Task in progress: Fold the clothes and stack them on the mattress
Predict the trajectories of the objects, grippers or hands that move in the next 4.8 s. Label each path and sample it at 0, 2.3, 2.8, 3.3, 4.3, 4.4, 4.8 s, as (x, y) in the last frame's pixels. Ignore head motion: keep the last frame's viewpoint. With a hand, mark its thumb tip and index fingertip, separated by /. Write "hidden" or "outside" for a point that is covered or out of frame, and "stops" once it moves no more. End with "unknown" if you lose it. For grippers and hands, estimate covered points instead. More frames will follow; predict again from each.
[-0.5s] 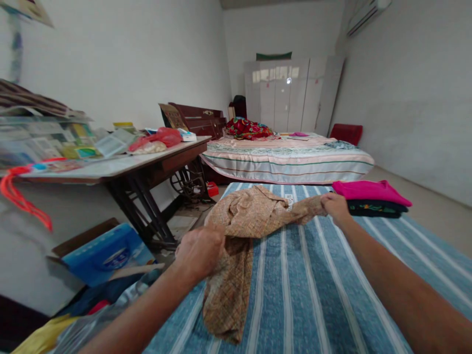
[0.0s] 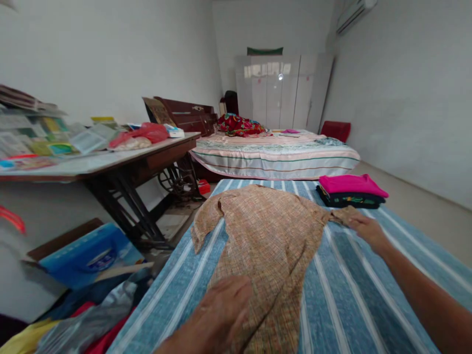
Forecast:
tan plaid shirt: (264, 251) (258, 273) (258, 263) (262, 264) (265, 198) (267, 208) (265, 221)
left hand: (243, 309)/(256, 296) (150, 332)/(162, 306) (146, 319)/(156, 299) unknown
right hand: (345, 220)/(346, 222) (334, 328)/(330, 328) (327, 326)/(330, 332) outside (347, 197)/(347, 198) (346, 206)/(346, 207) (337, 238)/(340, 239)

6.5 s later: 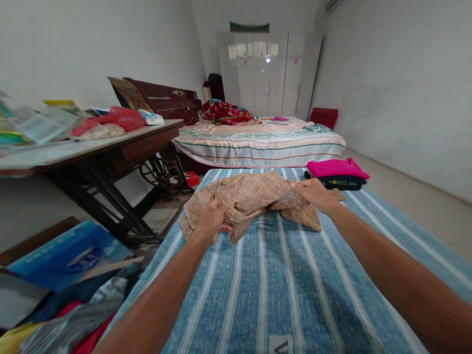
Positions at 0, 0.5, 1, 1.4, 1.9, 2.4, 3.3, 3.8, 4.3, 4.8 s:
tan plaid shirt: (254, 196) (250, 208) (250, 209) (254, 212) (258, 212) (255, 211) (259, 213) (265, 213) (264, 217) (267, 219)
left hand: (229, 205)/(229, 205) (249, 258)/(246, 253) unknown
right hand: (292, 185)/(295, 194) (283, 201)/(285, 204) (281, 206)/(281, 208) (278, 237)/(279, 245) (289, 264)/(287, 272) (289, 210)/(295, 211) (338, 249)/(337, 253) (346, 238)/(348, 240) (342, 239)/(346, 241) (354, 250)/(358, 250)

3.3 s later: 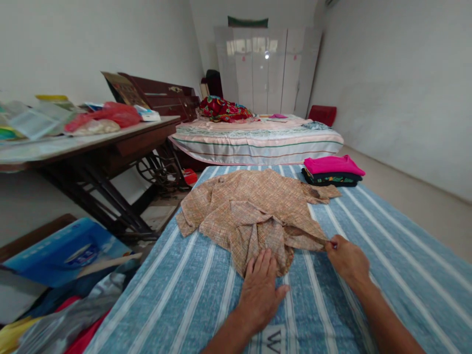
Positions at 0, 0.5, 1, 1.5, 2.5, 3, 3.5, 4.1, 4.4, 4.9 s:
tan plaid shirt: (254, 209) (260, 209) (259, 213) (262, 214) (267, 221) (267, 221) (256, 227) stops
left hand: (287, 288)/(278, 259) (280, 285)/(279, 262) (273, 276)/(281, 280) (260, 277)/(265, 281) (233, 223)/(231, 224) (230, 220)/(227, 219) (157, 266)/(160, 269) (165, 273)/(170, 275) (164, 276)/(169, 278) (160, 287)/(163, 282)
right hand: (331, 243)/(331, 248) (339, 233)/(341, 235) (335, 233)/(339, 235) (346, 243)/(350, 244) (340, 268)/(342, 258) (341, 270)/(336, 263) (364, 280)/(359, 271) (367, 278)/(361, 277) (369, 282)/(367, 280) (378, 287)/(374, 283)

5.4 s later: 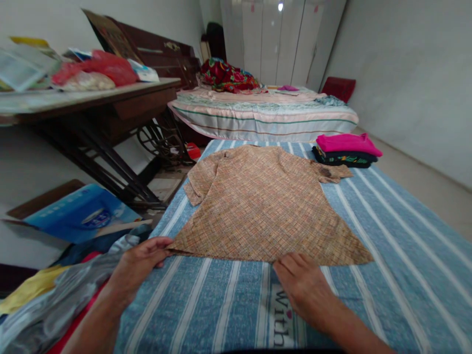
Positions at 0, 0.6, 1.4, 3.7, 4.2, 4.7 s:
tan plaid shirt: (265, 203) (264, 202) (263, 203) (261, 210) (261, 211) (255, 212)
left hand: (174, 248)/(173, 242) (180, 240)/(178, 235) (178, 238)/(176, 236) unknown
right hand: (286, 274)/(278, 269) (271, 263)/(269, 264) (281, 256)/(266, 245) (276, 277)/(271, 282) (271, 287)/(269, 290) (266, 289)/(266, 293)

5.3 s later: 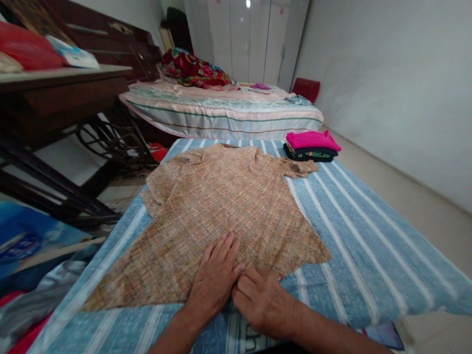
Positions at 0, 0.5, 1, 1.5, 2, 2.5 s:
left hand: (238, 263)/(239, 244) (240, 265)/(240, 244) (245, 273)/(248, 250) (250, 280)/(251, 255) (245, 278)/(252, 255) (246, 284)/(251, 259)
right hand: (238, 299)/(234, 295) (316, 243)/(319, 239) (330, 256)/(332, 258) (335, 263)/(335, 259) (283, 249)/(279, 243) (277, 229)/(275, 219)

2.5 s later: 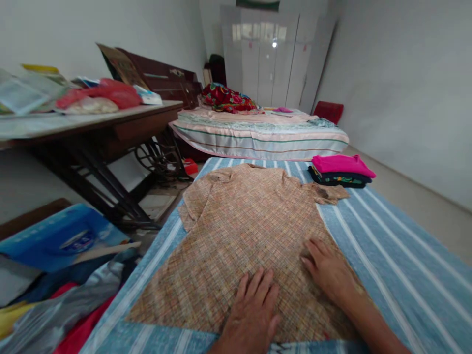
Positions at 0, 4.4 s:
right hand: (308, 257)/(306, 245) (287, 317)/(279, 295)

